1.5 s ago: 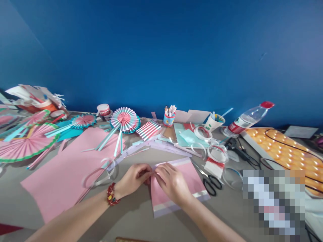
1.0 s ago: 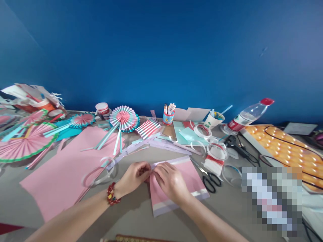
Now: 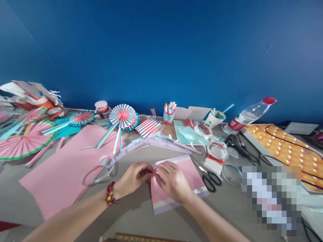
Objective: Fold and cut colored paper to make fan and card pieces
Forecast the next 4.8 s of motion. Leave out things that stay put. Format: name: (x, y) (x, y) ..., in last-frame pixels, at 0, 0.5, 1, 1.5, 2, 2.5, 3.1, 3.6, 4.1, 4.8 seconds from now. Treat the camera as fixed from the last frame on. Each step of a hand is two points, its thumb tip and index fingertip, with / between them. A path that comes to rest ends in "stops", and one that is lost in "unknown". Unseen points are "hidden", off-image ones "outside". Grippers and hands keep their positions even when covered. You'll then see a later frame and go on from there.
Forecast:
pink paper sheet with lavender borders: (177, 183) (177, 183) (177, 184) (177, 183) (175, 185) (175, 186) (170, 190) (168, 172) (160, 185) (171, 189)
white tape backing strip: (177, 161) (177, 161) (177, 161) (177, 161) (176, 162) (176, 162) (167, 167) (219, 146) (233, 138) (183, 134)
left hand: (154, 174)/(153, 176) (153, 173)/(153, 175) (153, 173)/(153, 175) (152, 173)/(153, 175) (151, 173)/(151, 176) (151, 175)/(150, 178) (147, 170)/(146, 172) (140, 152)/(138, 154) (137, 163)/(135, 166) (150, 166)/(151, 165)
right hand: (156, 172)/(156, 176) (158, 172)/(156, 175) (157, 173)/(157, 176) (157, 172)/(157, 177) (156, 173)/(156, 177) (155, 175)/(156, 180) (168, 165)/(166, 169) (253, 146)/(247, 144) (245, 141)/(247, 132) (173, 173)/(161, 149)

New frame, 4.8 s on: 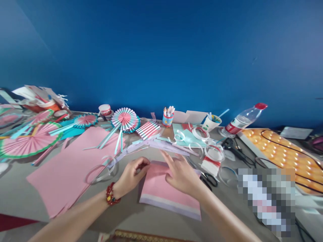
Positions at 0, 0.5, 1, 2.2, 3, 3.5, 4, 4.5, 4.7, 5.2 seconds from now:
pink paper sheet with lavender borders: (169, 188) (177, 176) (171, 184) (158, 191) stops
long mint paper strip: hidden hidden hidden (163, 139) (167, 142) (185, 147) (172, 166) (168, 174) (170, 170) (165, 165)
pleated pink paper with mint edges: (148, 130) (148, 130) (148, 130) (148, 130) (150, 129) (153, 126) (139, 104) (152, 129) stops
left hand: (149, 165)/(150, 165) (150, 185)/(146, 189) (141, 196)/(139, 203) (144, 183)/(149, 183) (149, 139)/(149, 130) (151, 132)/(152, 122) (135, 111)/(135, 101) (161, 145)/(165, 140) (163, 171)/(163, 169) (148, 157)/(145, 168)
right hand: (171, 173)/(160, 150) (177, 164)/(166, 146) (169, 170)/(158, 150) (164, 138)/(160, 137) (176, 142)/(174, 144) (198, 146)/(197, 148) (189, 167)/(187, 169) (189, 172)/(187, 174) (188, 170)/(185, 172) (183, 168)/(179, 168)

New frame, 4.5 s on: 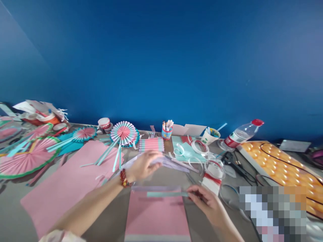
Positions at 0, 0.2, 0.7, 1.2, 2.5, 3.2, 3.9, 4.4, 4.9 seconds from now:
long mint paper strip: (168, 194) (169, 191) (165, 186) (193, 174) (169, 203) (176, 192) (167, 194) (165, 190) (164, 188)
left hand: (160, 164)/(164, 157) (162, 193)/(162, 191) (147, 177)/(144, 189) (148, 207)/(149, 186) (155, 217)/(162, 184) (145, 184)/(150, 176) (156, 196)/(156, 192) (153, 192)/(150, 192) (147, 182)/(145, 186)
right hand: (189, 193)/(187, 194) (188, 192)/(185, 193) (183, 189)/(179, 188) (215, 189)/(211, 183) (190, 198)/(185, 200) (195, 194)/(191, 193) (185, 192)/(180, 193) (186, 190)/(181, 190) (183, 190)/(179, 187)

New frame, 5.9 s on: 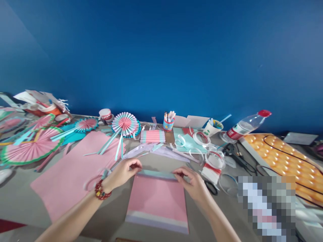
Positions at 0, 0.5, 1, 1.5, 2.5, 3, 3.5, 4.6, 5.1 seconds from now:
long mint paper strip: (157, 174) (155, 174) (153, 176) stops
left hand: (141, 168)/(141, 170) (138, 167)/(140, 169) (135, 169)/(138, 170) (135, 172)/(137, 173) stops
right hand: (177, 175)/(174, 176) (173, 174)/(170, 176) (173, 176)/(170, 179) (173, 181)/(169, 181) (173, 181)/(169, 179) stops

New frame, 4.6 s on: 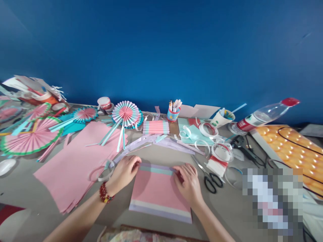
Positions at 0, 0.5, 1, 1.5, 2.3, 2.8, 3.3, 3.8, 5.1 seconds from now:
left hand: (136, 165)/(141, 164) (136, 165)/(140, 164) (136, 165)/(141, 164) (136, 165)/(141, 164) (135, 165)/(140, 164) (136, 164)/(141, 165) (134, 164)/(140, 162) (142, 176)/(146, 177) (151, 177)/(156, 161)
right hand: (177, 173)/(173, 171) (177, 173)/(173, 170) (177, 173)/(173, 170) (177, 172)/(173, 169) (177, 172)/(173, 169) (177, 173)/(172, 169) (179, 174)/(172, 166) (179, 173)/(173, 166) (167, 137)/(164, 138)

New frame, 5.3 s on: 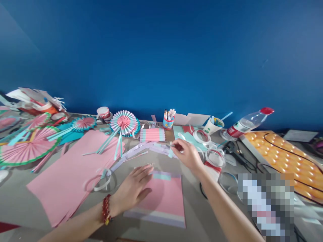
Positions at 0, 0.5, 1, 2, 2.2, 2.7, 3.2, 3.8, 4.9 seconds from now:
long mint paper strip: (155, 175) (147, 175) stops
short mint paper strip: (171, 151) (178, 190) (176, 182) (175, 180) stops
left hand: (151, 189)/(157, 176) (164, 200)/(169, 184) (165, 198)/(169, 182) (165, 197)/(170, 182) (166, 197)/(171, 182) (165, 196)/(171, 182) (166, 197)/(172, 182) (167, 199)/(171, 181) (168, 200)/(170, 182)
right hand: (173, 148)/(172, 148) (185, 190)/(187, 194) (184, 182)/(182, 183) (183, 179)/(181, 181) stops

